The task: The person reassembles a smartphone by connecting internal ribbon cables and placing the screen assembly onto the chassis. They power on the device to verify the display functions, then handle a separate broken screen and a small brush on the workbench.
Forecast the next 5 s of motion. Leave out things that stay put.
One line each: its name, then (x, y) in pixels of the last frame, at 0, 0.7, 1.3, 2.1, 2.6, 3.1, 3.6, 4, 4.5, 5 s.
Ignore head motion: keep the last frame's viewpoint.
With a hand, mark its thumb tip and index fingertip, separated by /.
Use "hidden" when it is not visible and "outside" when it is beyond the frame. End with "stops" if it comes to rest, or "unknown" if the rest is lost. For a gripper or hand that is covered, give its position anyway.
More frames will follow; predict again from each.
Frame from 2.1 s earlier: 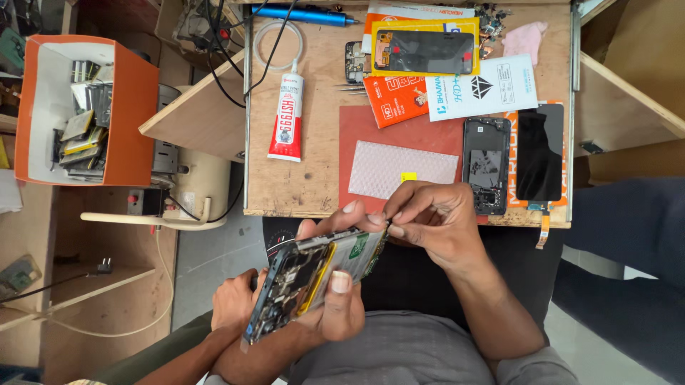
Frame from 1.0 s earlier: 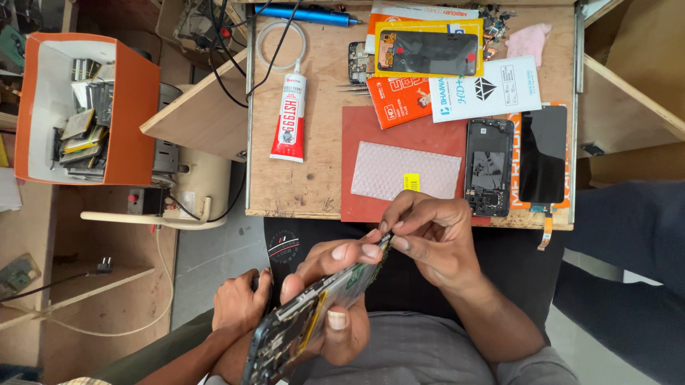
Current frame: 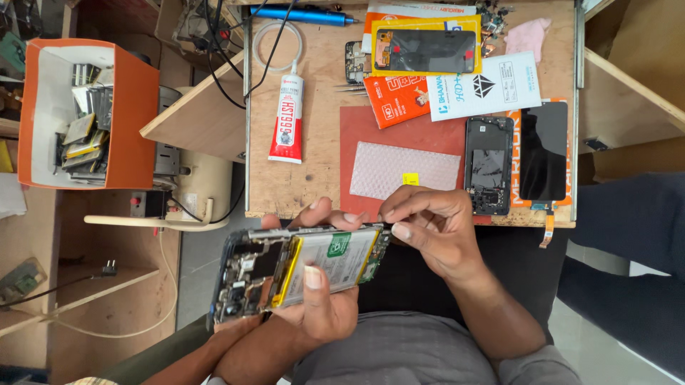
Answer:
realme smartphone with open back: (303, 267) (304, 220) (309, 202) (345, 215) (348, 215) (385, 231) (396, 227) (394, 224) (339, 177) (355, 185)
left hand: (317, 267)/(268, 213) (301, 221)/(290, 169) (306, 192)/(303, 143) (332, 190)/(372, 161) (339, 198)/(365, 164) (396, 241)/(414, 204) (407, 245)/(419, 213) (401, 243)/(415, 215) (354, 174)/(342, 147) (347, 165)/(349, 141)
right hand: (396, 229)/(390, 219) (399, 220)/(387, 205) (391, 220)/(384, 191) (388, 273)/(389, 247) (391, 274)/(397, 252) (436, 213)/(422, 180) (415, 216)/(407, 201) (412, 214)/(403, 199) (356, 233)/(360, 177) (376, 204)/(372, 187)

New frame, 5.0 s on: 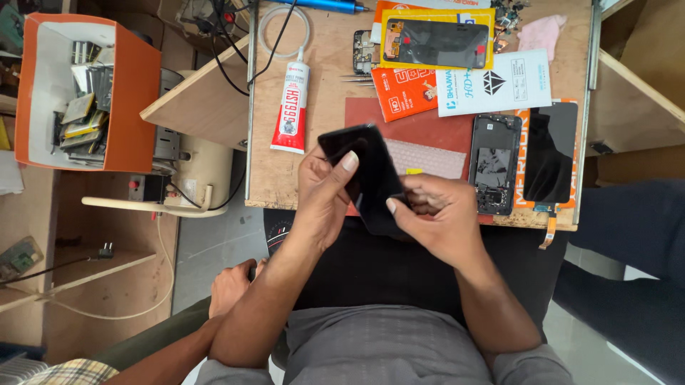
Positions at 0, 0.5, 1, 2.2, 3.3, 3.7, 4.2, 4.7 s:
realme smartphone with open back: (365, 178) (356, 194) (357, 197) (360, 190) (363, 195) stops
left hand: (358, 157)/(360, 132) (359, 169)/(357, 161) (362, 173)/(356, 163) (369, 171)/(362, 161) stops
right hand: (385, 198)/(382, 180) (383, 198)/(377, 189) (383, 196)/(380, 194) (390, 194)/(385, 191) stops

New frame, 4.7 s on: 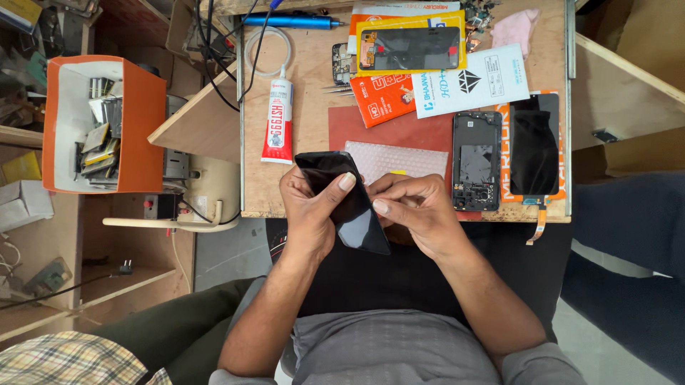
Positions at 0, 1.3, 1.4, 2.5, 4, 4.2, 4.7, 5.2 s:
realme smartphone with open back: (345, 201) (349, 179) (355, 174) (385, 179) (386, 187) (387, 183) stops
left hand: (351, 177)/(343, 169) (337, 163)/(341, 155) (341, 166)/(347, 159) (374, 201)/(371, 184) stops
right hand: (370, 198)/(365, 197) (369, 194)/(366, 175) (375, 190)/(373, 171) (409, 206)/(410, 181) (411, 214)/(415, 192) (404, 212)/(402, 184) (402, 208)/(403, 187) (403, 210)/(405, 193)

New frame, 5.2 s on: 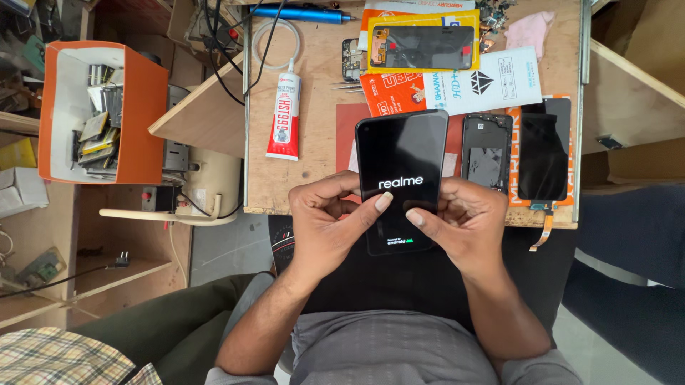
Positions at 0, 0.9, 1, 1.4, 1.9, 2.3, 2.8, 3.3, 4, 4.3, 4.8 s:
realme smartphone with open back: (400, 183) (403, 185) (403, 188) (405, 191) (413, 197) (417, 198) (399, 186) (395, 178) (417, 159) stops
left hand: (383, 199)/(382, 184) (384, 201)/(384, 190) (385, 201)/(383, 189) (386, 205)/(384, 193) (391, 212)/(388, 193) (394, 213)/(389, 194) (384, 199)/(382, 187) (380, 180)/(378, 176) (399, 211)/(398, 151) (416, 255)/(401, 147) (426, 245)/(389, 135)
right hand: (411, 210)/(414, 192) (412, 213)/(415, 192) (412, 214)/(415, 193) (413, 216)/(417, 199) (412, 213)/(418, 202) (412, 212)/(418, 198) (411, 222)/(411, 203) (405, 190)/(393, 178) (429, 168)/(414, 164) (436, 172)/(418, 166) (431, 169)/(411, 166)

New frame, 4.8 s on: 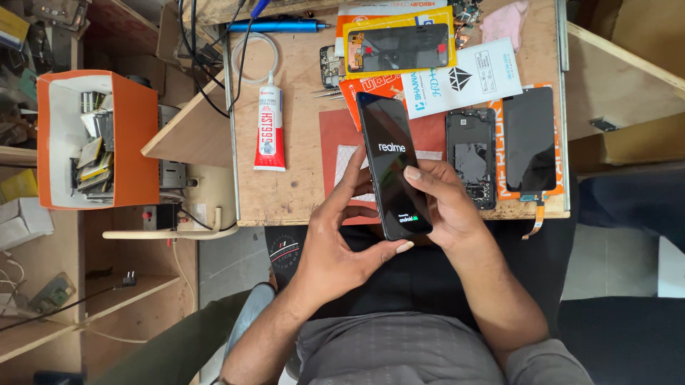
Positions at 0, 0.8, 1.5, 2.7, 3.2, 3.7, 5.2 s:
realme smartphone with open back: (395, 165) (396, 171) (366, 188) (339, 162) (339, 161) (337, 160) (353, 169)
pink bubble wrap sleeve: (353, 167) (353, 167) (353, 167) (401, 176) (399, 175) (400, 173) (406, 184)
left hand: (406, 247)/(359, 142) (392, 233)/(364, 153) (366, 192)/(365, 185) (336, 162)/(338, 157) (337, 159)/(338, 155) (336, 160)/(338, 154) (351, 167)/(355, 165)
right hand: (409, 170)/(391, 168) (410, 172)/(388, 171) (381, 210)/(381, 205) (435, 160)/(442, 152) (423, 164)/(429, 154) (421, 164)/(426, 154) (404, 94)/(405, 58)

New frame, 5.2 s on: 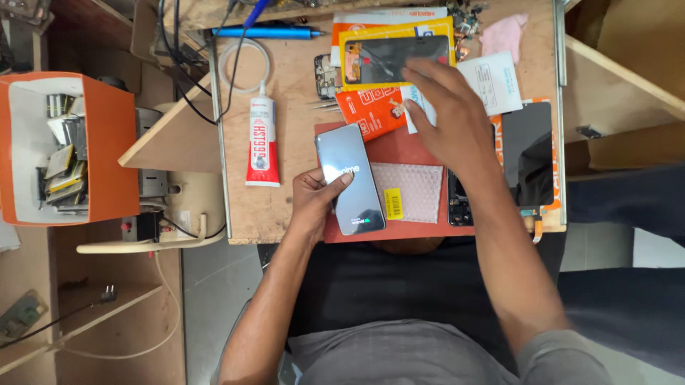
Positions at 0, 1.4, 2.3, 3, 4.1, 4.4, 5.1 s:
spare display panel with red tabs: (396, 60) (388, 65) (386, 68) (392, 69) (384, 73) stops
right hand: (405, 104)/(407, 68) (376, 99)/(367, 63) (381, 94)/(366, 79) (344, 76)/(327, 60) (358, 52)/(354, 48) (360, 57)/(362, 51) (360, 66)/(361, 56)

